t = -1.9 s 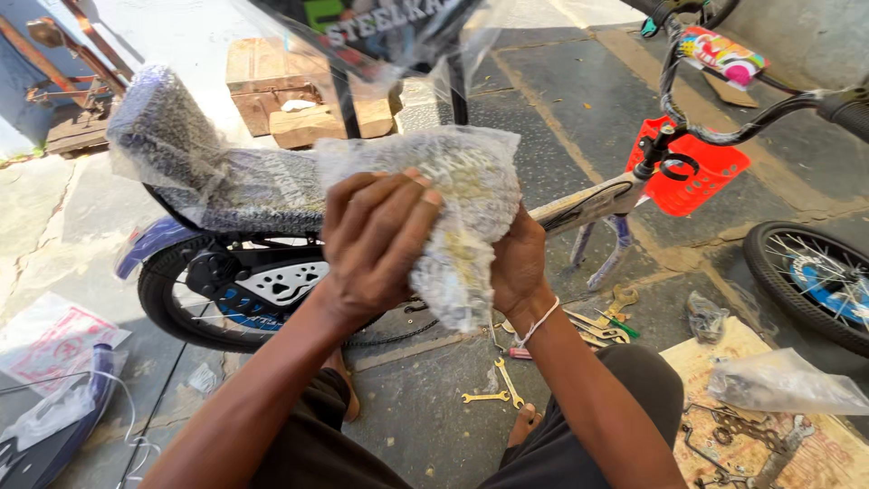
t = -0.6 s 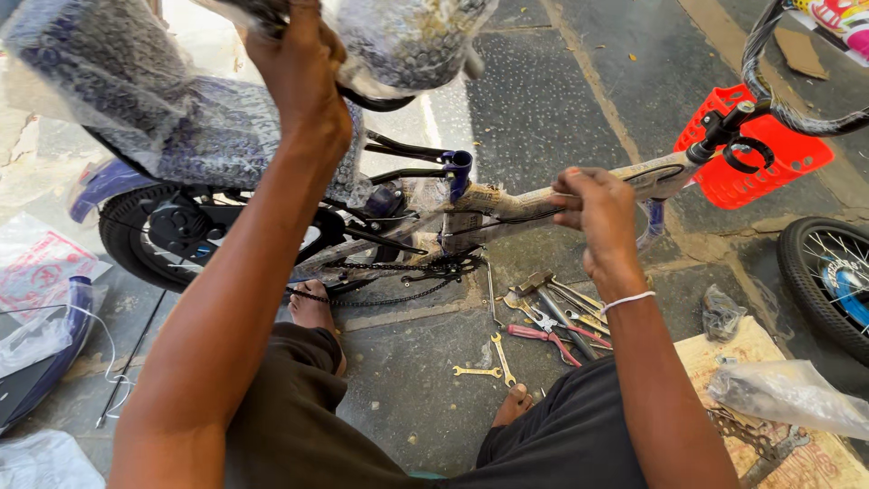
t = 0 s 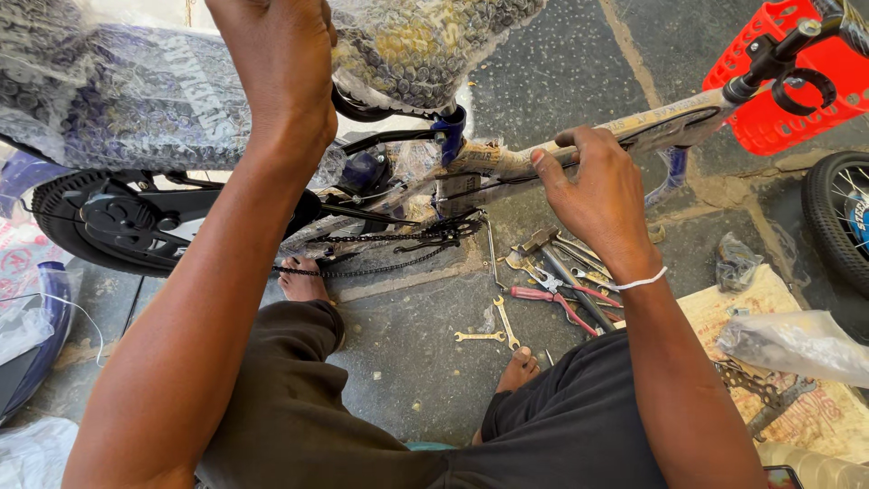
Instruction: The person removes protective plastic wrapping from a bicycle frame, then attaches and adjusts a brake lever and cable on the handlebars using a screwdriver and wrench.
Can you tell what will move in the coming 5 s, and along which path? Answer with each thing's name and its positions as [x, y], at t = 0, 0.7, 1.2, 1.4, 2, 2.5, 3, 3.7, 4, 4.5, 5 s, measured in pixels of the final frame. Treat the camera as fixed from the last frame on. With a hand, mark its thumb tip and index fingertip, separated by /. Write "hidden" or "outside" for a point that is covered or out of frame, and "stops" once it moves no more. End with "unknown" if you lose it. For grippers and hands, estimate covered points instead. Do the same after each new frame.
bubble-wrapped bicycle saddle with backrest: [401, 48] [449, 58] [437, 66] [444, 74] [446, 108] [446, 96] hidden hidden hidden hidden [467, 74]
child's bicycle with red basket: [472, 160] [472, 160] [472, 160] [472, 160] [487, 167] [477, 154] [482, 134] [488, 120] [468, 134] [474, 140] [470, 147]
long steel ring wrench: [492, 251] [492, 251] [492, 251] [492, 251] [492, 251] [509, 190] [531, 115] [537, 149] [531, 206] [515, 323] [536, 248]
left hand: outside/[311, 20] [387, 3]/[371, 20] [348, 25]/[349, 20] [360, 22]/[364, 45] [364, 46]/[369, 66] [377, 37]/[409, 65] [412, 53]/[420, 73] [411, 92]/[417, 74] [409, 43]/[420, 63] [422, 38]/[426, 68] [413, 26]/[415, 65]
right hand: [535, 158]/[561, 145] [547, 121]/[554, 120] [556, 35]/[532, 19] [559, 40]/[533, 25] [501, 281]/[503, 272] [502, 276]/[494, 286] [514, 119]/[527, 114] [532, 148]/[529, 145] [526, 169]/[516, 159] [570, 308]/[544, 296] [524, 299]/[515, 265]

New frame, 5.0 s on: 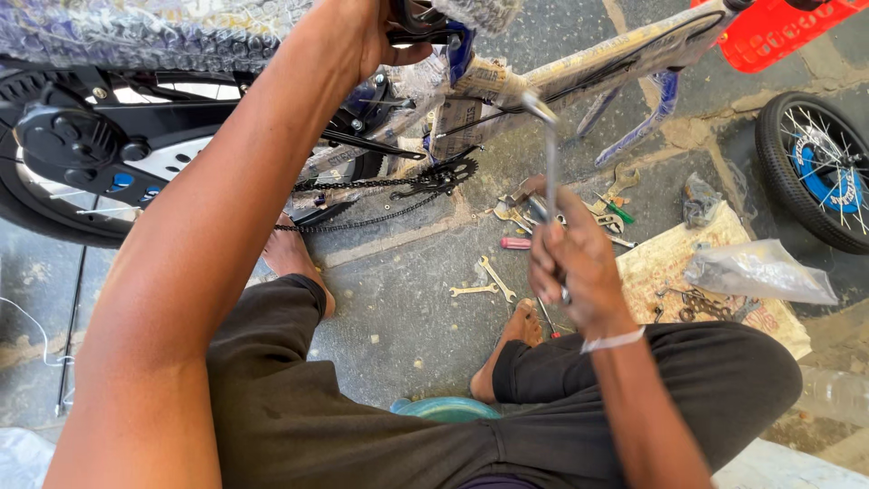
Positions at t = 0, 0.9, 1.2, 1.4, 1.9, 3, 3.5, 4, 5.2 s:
bubble-wrapped bicycle saddle with backrest: [468, 14] [479, 16] [479, 13] [484, 13] [493, 19] [495, 32] [501, 22] [493, 11] [498, 19]
child's bicycle with red basket: [486, 82] [486, 87] [488, 81] [494, 89] [486, 82] [495, 95] [500, 78] [508, 81] [507, 89]
long steel ring wrench: [551, 183] [520, 118] [511, 100] [510, 92] [508, 71] hidden [504, 94] [473, 81] [470, 87]
left hand: outside/[414, 3] outside/[422, 16] outside/[424, 11] outside/[427, 7] outside/[424, 14] outside/[435, 21] outside/[438, 17] outside/[432, 7] outside/[430, 13]
right hand: [547, 230]/[530, 202] [517, 94]/[514, 56] [495, 101]/[498, 91] [529, 55]/[535, 49] [496, 70]/[501, 70] [521, 62]/[524, 49] [494, 84]/[500, 82] [481, 84]/[476, 83] [479, 91]/[478, 95]

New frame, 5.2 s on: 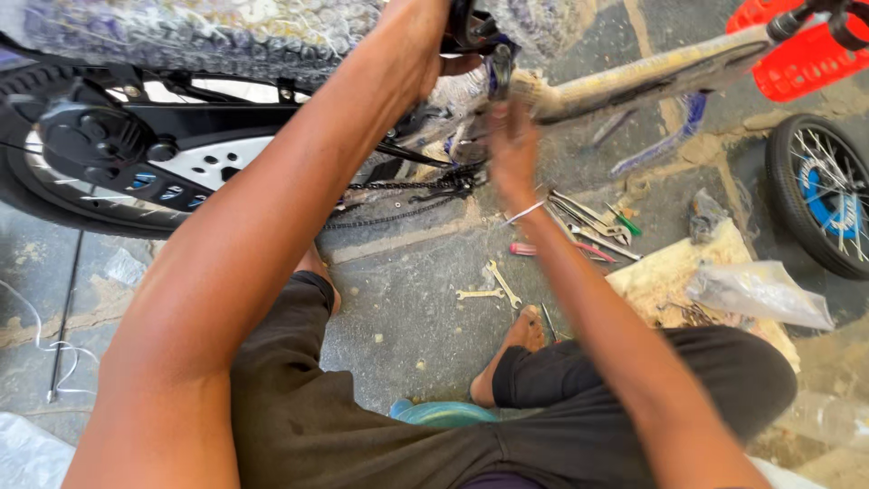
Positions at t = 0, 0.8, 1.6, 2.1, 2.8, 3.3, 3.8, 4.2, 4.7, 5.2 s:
bubble-wrapped bicycle saddle with backrest: [536, 20] [529, 16] [545, 22] [539, 26] [538, 30] [540, 24] [543, 30] [545, 27] [555, 14] [544, 17]
child's bicycle with red basket: [535, 95] [521, 81] [530, 99] [527, 90] [525, 90] [525, 98] [529, 98] [530, 101] [528, 91] [533, 76]
long steel ring wrench: [501, 92] [537, 109] [571, 66] [549, 109] [526, 101] [568, 67] [497, 109] [573, 70] [602, 52] [550, 108]
left hand: outside/[463, 6] outside/[456, 4] outside/[474, 5] outside/[465, 11] outside/[470, 11] outside/[469, 13] outside/[473, 7] outside/[475, 14] outside/[484, 9] outside/[472, 4]
right hand: [507, 94]/[503, 98] [519, 98]/[524, 98] [574, 72]/[582, 59] [531, 103]/[548, 110] [501, 94]/[508, 90] [572, 66]/[585, 35] [507, 114]/[502, 118] [581, 71]/[600, 51] [596, 65]/[609, 54] [537, 103]/[547, 117]

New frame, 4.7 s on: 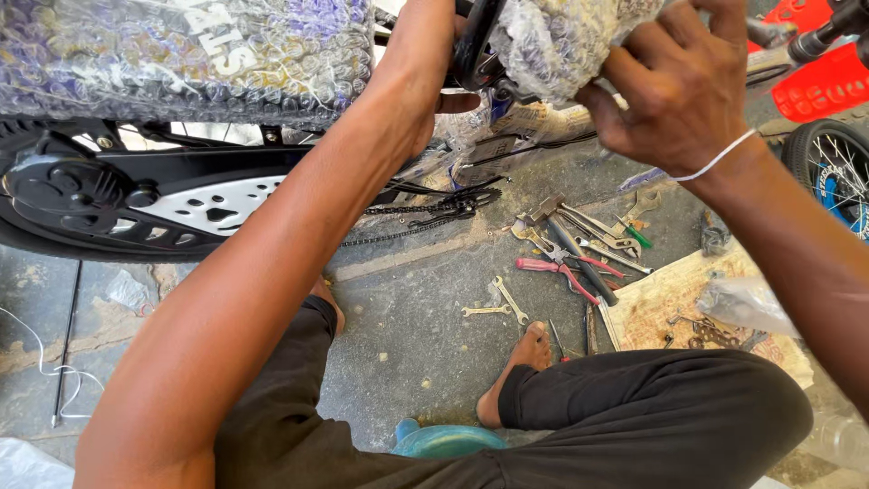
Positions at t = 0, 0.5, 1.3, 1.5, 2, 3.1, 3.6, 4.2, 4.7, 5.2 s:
bubble-wrapped bicycle saddle with backrest: [557, 38] [545, 38] [542, 61] [549, 54] [550, 69] [552, 69] [555, 63] [546, 57] [541, 51] [560, 43]
child's bicycle with red basket: [530, 122] [534, 101] [526, 117] [532, 126] [533, 125] [535, 133] [544, 122] [525, 132] [539, 124] [540, 129]
long steel ring wrench: [611, 75] [554, 132] [572, 135] [590, 96] [499, 124] [580, 103] [506, 126] [570, 112] [502, 131] [616, 86]
left hand: outside/[477, 33] outside/[464, 25] [453, 6]/[462, 46] outside/[472, 42] [458, 12]/[468, 41] [466, 4]/[474, 48] [467, 8]/[478, 43] [465, 3]/[478, 34] outside/[473, 27] outside/[478, 35]
right hand: [605, 88]/[619, 78] [540, 130]/[551, 140] [549, 142]/[569, 144] [592, 103]/[601, 81] [493, 150]/[489, 158] [587, 117]/[612, 97] [507, 148]/[501, 157] [570, 111]/[589, 106] [504, 149]/[501, 164] [602, 93]/[626, 79]

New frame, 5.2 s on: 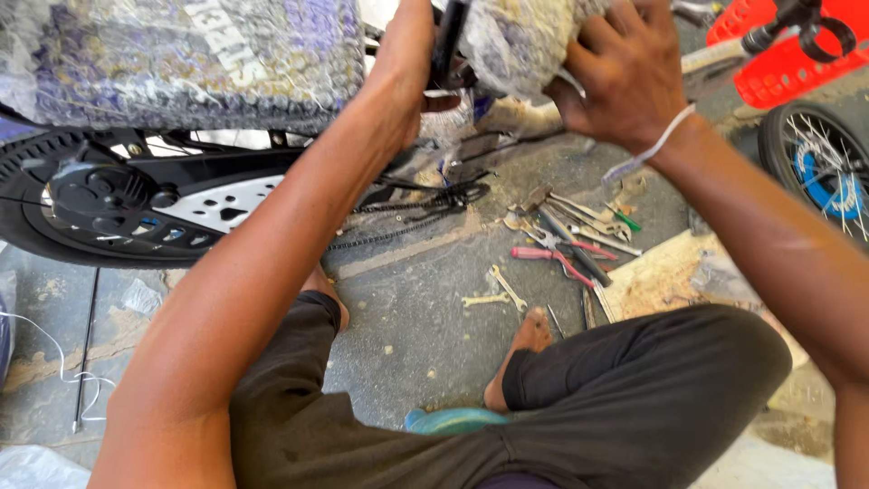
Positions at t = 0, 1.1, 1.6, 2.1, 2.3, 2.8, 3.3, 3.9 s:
child's bicycle with red basket: [513, 117] [512, 122] [507, 108] [502, 113] [499, 118] [498, 116] [510, 121] [494, 127]
long steel ring wrench: [577, 75] [585, 64] [488, 113] [573, 58] [579, 53] [549, 109] [571, 75] [556, 108]
left hand: outside/[453, 40] [437, 10]/[463, 56] [437, 11]/[458, 42] outside/[451, 38] outside/[450, 46] outside/[455, 37] outside/[455, 39] [431, 18]/[453, 53]
right hand: [565, 82]/[584, 67] [571, 79]/[575, 61] [488, 134]/[484, 157] [565, 82]/[577, 58] [561, 79]/[564, 58] [522, 102]/[534, 108] [545, 97]/[579, 86] [547, 104]/[553, 93]

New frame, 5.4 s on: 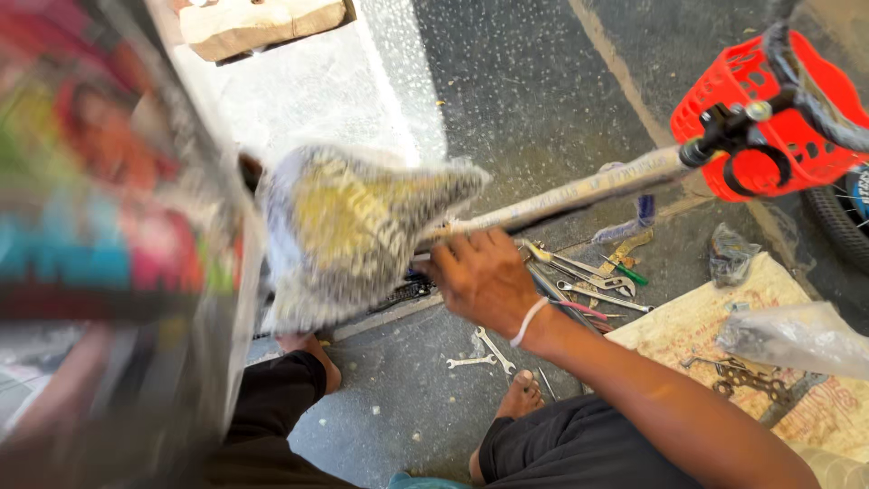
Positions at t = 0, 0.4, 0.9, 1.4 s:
bubble-wrapped bicycle saddle with backrest: [346, 231] [353, 325] [344, 314] [341, 310]
long steel ring wrench: [434, 258] [448, 267] [471, 282] [473, 276]
left hand: [270, 233]/[260, 186] [255, 313]/[251, 263] [247, 326]/[249, 279] [243, 334]/[248, 289]
right hand: [425, 273]/[448, 264] [458, 322]/[461, 295] [456, 314]/[434, 232] [464, 306]/[437, 230]

